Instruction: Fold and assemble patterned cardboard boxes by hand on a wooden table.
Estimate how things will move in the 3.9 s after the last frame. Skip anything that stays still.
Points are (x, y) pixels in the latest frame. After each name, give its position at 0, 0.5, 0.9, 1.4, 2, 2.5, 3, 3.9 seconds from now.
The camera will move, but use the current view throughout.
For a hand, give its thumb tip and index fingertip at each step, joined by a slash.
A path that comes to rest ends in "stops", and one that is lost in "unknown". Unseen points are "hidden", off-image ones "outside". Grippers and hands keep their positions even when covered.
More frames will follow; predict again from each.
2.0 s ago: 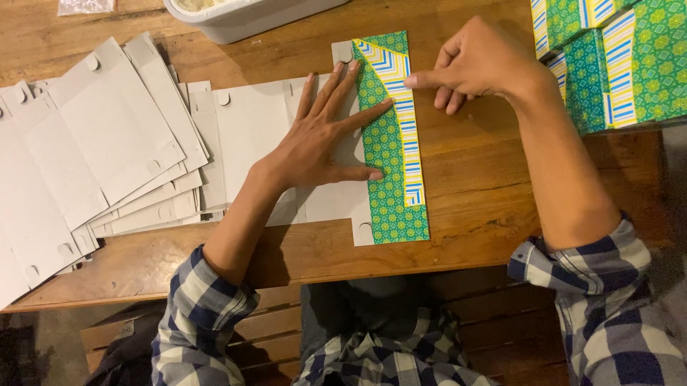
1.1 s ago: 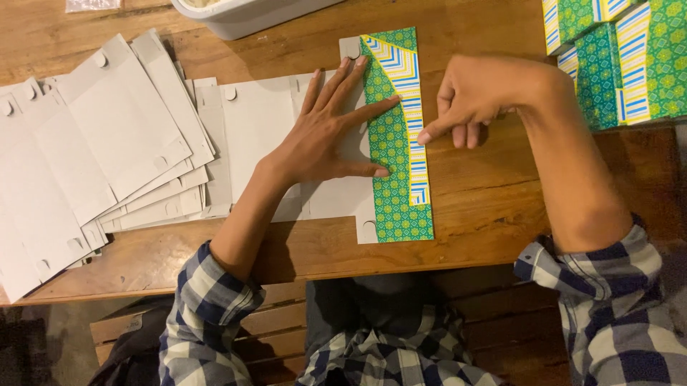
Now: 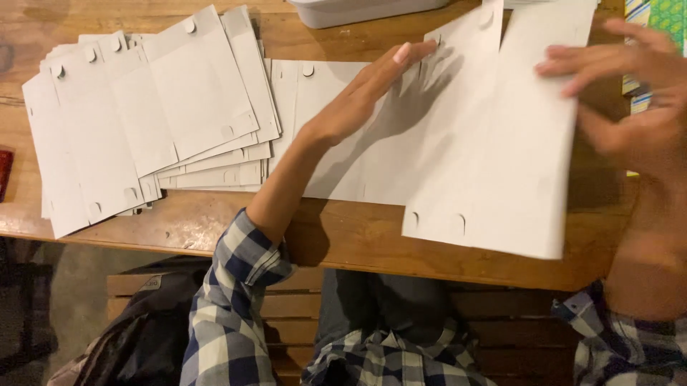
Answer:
green patterned cardboard box blank: (429, 134) (429, 39) (417, 28) (396, 87) (394, 133) (392, 137) (378, 139) (371, 136)
left hand: (399, 54)/(436, 45) (298, 16)/(392, 36) outside outside/(282, 12) (279, 38)/(264, 3) (446, 179)/(460, 102) (450, 148)/(454, 77) (445, 209)/(452, 95)
right hand: (557, 98)/(573, 94) (659, 9)/outside (599, 22)/(632, 24) (540, 81)/(555, 79) (511, 133)/(555, 140) (482, 108)/(513, 128) (442, 149)/(460, 126) (445, 172)/(486, 99)

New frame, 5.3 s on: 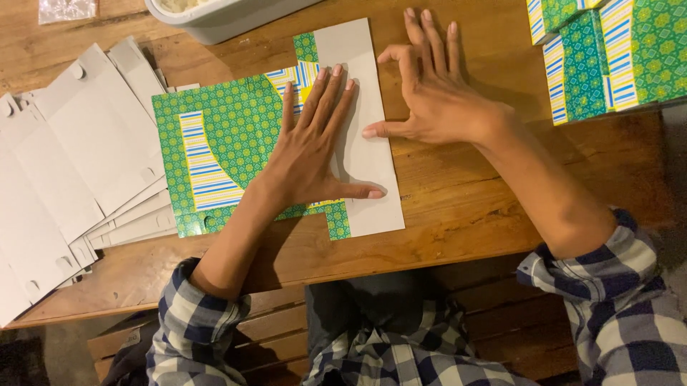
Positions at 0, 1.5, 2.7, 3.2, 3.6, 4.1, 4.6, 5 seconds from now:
left hand: (383, 199)/(353, 83) (378, 208)/(355, 86) (377, 209)/(353, 88) (378, 210)/(352, 90) (380, 211)/(352, 91) (380, 212)/(354, 91) (380, 211)/(354, 91) (383, 208)/(336, 83)
right hand: (366, 135)/(388, 68) (367, 76)/(395, 10) (368, 149)/(385, 24) (363, 83)/(396, 25) (368, 155)/(377, 55) (376, 165)/(387, 41) (364, 87)/(410, 16) (377, 171)/(394, 37)

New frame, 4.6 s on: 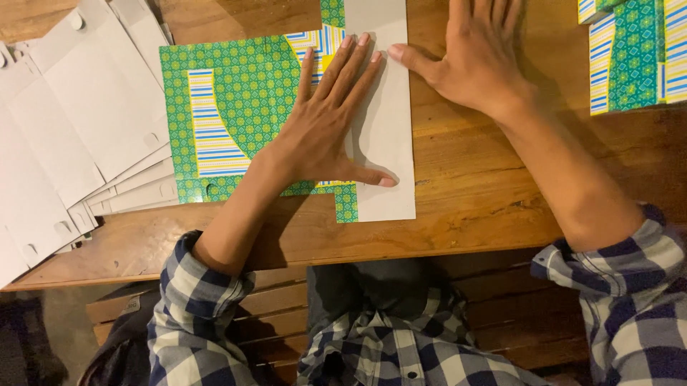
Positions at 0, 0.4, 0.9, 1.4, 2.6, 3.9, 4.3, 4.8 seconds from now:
green patterned cardboard box blank: (294, 114) (294, 115) (296, 112) (290, 111) (294, 111) outside (361, 49) (333, 99)
left hand: (398, 189)/(380, 55) (401, 186)/(362, 44) (400, 180)/(351, 32) (329, 78)/(314, 11) (329, 77)/(320, 11) (65, 45)/outside (178, 67)/(210, 36) (216, 24)/outside
right hand: (391, 52)/outside (398, 146)/outside (395, 177)/(399, 18) (405, 124)/(353, 106) (375, 147)/(352, 119) outside (482, 5)/(486, 17) (380, 202)/(400, 147)

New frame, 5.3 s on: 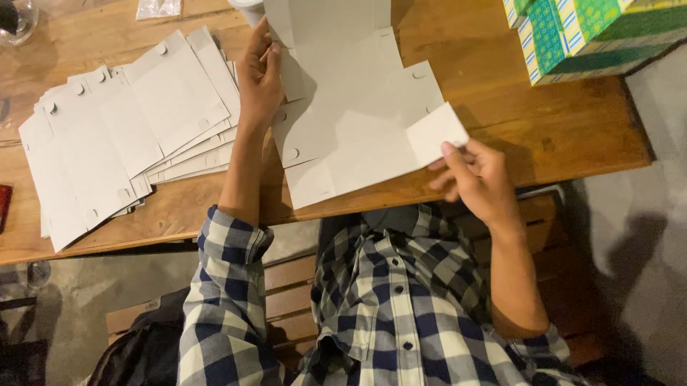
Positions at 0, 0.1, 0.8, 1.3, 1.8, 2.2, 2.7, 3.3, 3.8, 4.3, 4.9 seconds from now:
green patterned cardboard box blank: (349, 86) (344, 81) (361, 80) (374, 74) (368, 77) stops
left hand: (275, 45)/(274, 12) (273, 48)/(272, 17) (439, 202)/(422, 150) (436, 197)/(409, 136) (432, 201)/(422, 150) (411, 179)/(410, 159) (410, 177)/(410, 149) (417, 176)/(415, 154) stops
right hand: (447, 145)/(440, 156) (456, 143)/(454, 160) (462, 153)/(465, 156) (429, 171)/(439, 165) (431, 177)/(424, 167) (423, 165)/(417, 158) (427, 163)/(421, 142) (428, 161)/(427, 134) (420, 139)/(436, 107) (420, 139)/(437, 106) (423, 197)/(426, 162)

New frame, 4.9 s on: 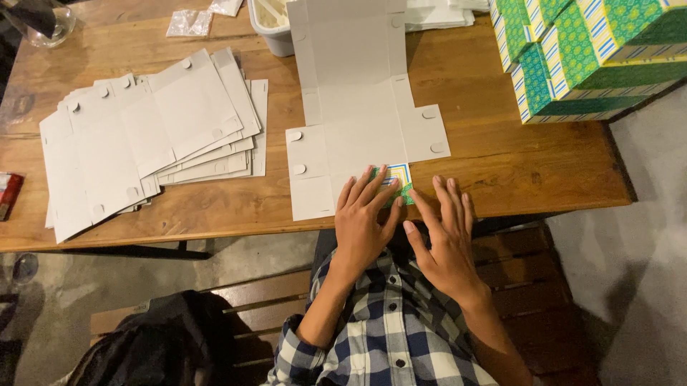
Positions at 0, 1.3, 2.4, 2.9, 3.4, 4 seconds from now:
green patterned cardboard box blank: (357, 108) (357, 111) (357, 115) (376, 116) stops
left hand: (401, 200)/(399, 182) (401, 201)/(399, 183) (402, 206)/(402, 185) (408, 214)/(410, 193) (338, 208)/(320, 192) (332, 217)/(309, 196)
right hand: (406, 223)/(411, 190) (406, 226)/(409, 192) (400, 189)/(404, 162) (411, 210)/(416, 181) (415, 198)/(420, 171) (408, 211)/(382, 190)

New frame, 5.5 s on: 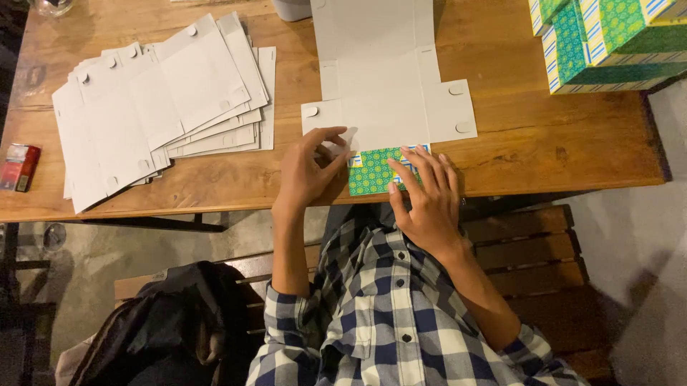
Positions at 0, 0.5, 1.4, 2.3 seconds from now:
left hand: (350, 156)/(346, 130) (355, 188)/(354, 147) (351, 162)/(352, 149) (355, 192)/(356, 153)

